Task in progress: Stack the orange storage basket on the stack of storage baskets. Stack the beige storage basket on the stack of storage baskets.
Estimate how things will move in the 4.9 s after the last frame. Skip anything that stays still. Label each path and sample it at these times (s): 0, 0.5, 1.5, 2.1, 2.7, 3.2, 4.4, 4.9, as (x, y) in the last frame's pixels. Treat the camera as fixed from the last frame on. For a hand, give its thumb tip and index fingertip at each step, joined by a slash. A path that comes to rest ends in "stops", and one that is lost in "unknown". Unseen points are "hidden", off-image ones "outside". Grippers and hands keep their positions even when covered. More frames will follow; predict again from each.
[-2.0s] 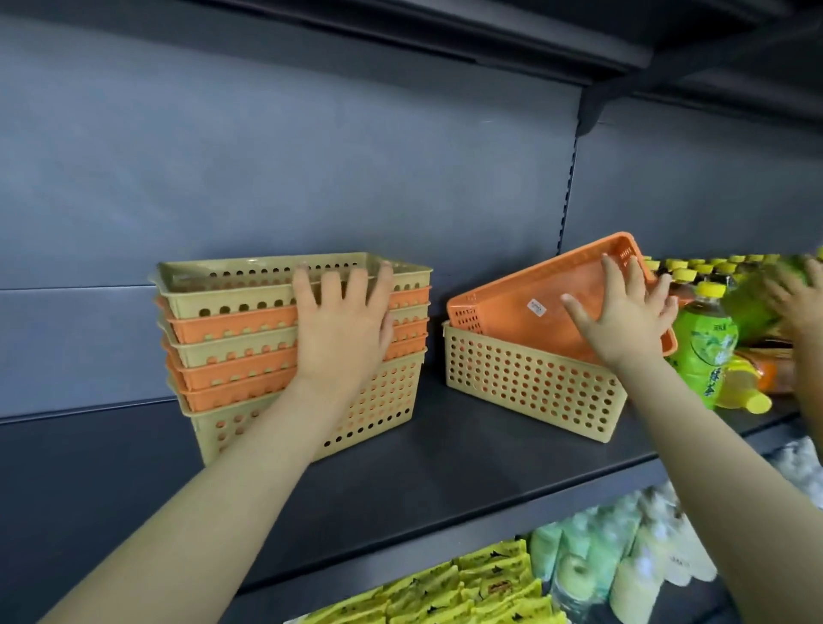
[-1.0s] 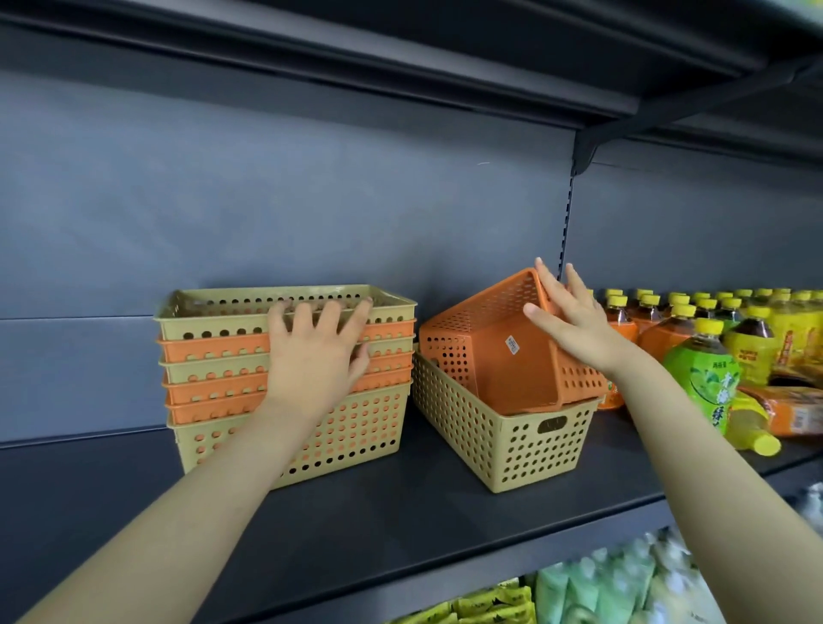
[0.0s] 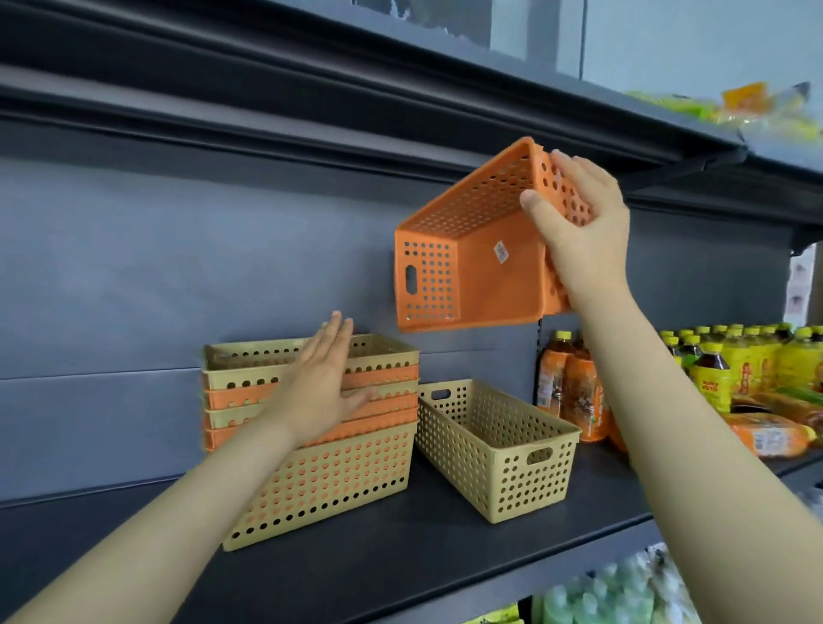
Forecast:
orange storage basket: (486, 244) (378, 265) (314, 323) (315, 348) (302, 346) (280, 343) stops
beige storage basket: (495, 450) (495, 450) (495, 450) (495, 450) (495, 450) (495, 445) (521, 465) (537, 452)
left hand: (380, 382)/(346, 310) (276, 318)/(229, 270) (247, 323)/(186, 267) (294, 354)/(259, 351) (257, 356)/(228, 346) (478, 485)/(449, 450) (513, 504)/(428, 465) (523, 481)/(450, 431)
right hand: (531, 188)/(553, 152) (478, 199)/(474, 214) (374, 319)/(392, 292) (370, 355)/(375, 357) (337, 355)/(356, 352) (544, 429)/(561, 419) (556, 453)/(567, 421) (570, 448)/(587, 416)

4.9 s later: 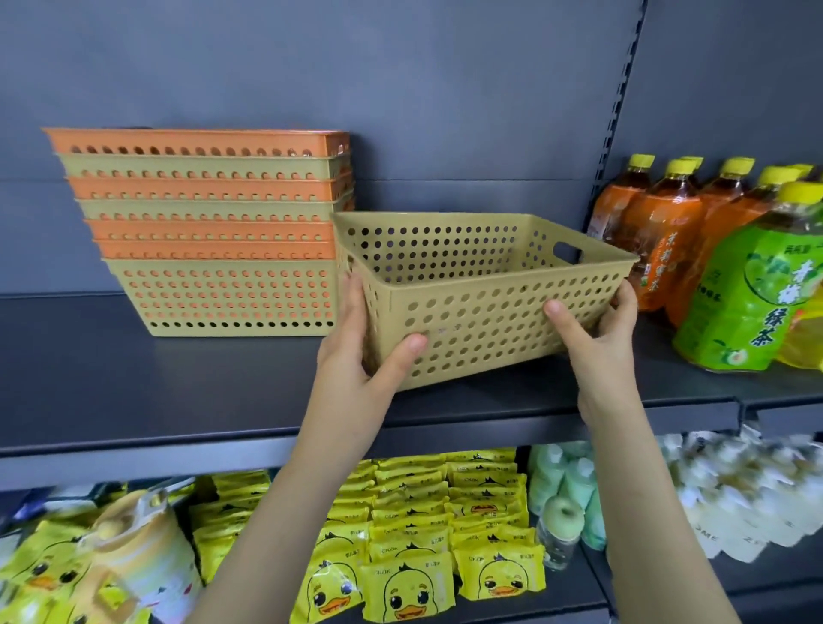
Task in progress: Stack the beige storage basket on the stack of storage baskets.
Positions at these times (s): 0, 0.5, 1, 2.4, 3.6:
orange storage basket: (203, 143) (203, 143) (203, 143) (203, 143) (189, 154)
beige storage basket: (478, 299) (268, 75) outside (180, 105) (130, 111)
stack of beige and orange baskets: (219, 244) (219, 244) (219, 244) (219, 244) (193, 268)
left hand: (424, 328)/(360, 258) (157, 115)/outside outside (50, 90)/(78, 100) (33, 240)/(86, 218)
right hand: (547, 301)/(610, 268) (420, 109)/(545, 87) (268, 17)/outside (285, 125)/(323, 89) (233, 223)/(300, 202)

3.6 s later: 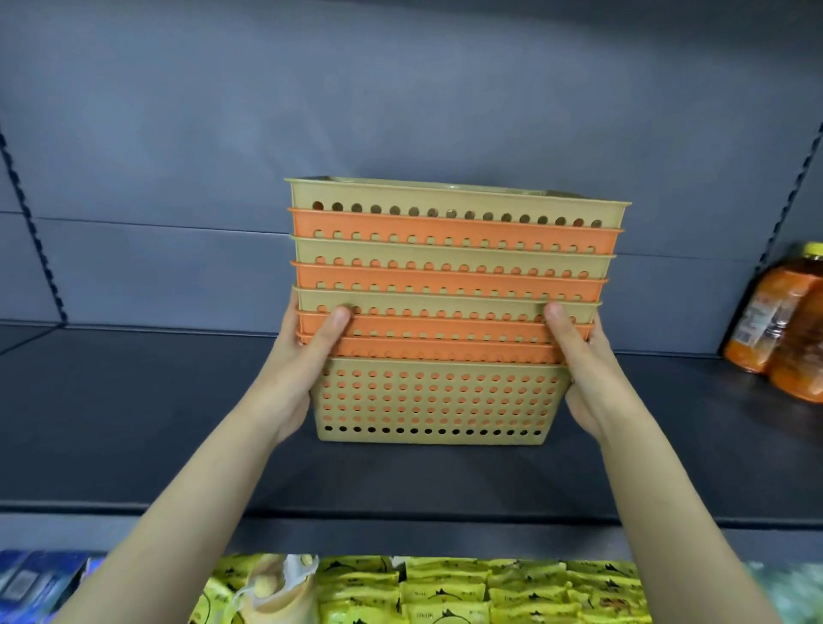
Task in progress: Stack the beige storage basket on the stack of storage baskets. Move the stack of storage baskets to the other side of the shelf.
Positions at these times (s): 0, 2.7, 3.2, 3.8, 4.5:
orange storage basket: (453, 233) outside outside outside outside
beige storage basket: (457, 202) hidden hidden outside outside
stack of beige and orange baskets: (444, 341) hidden outside outside outside

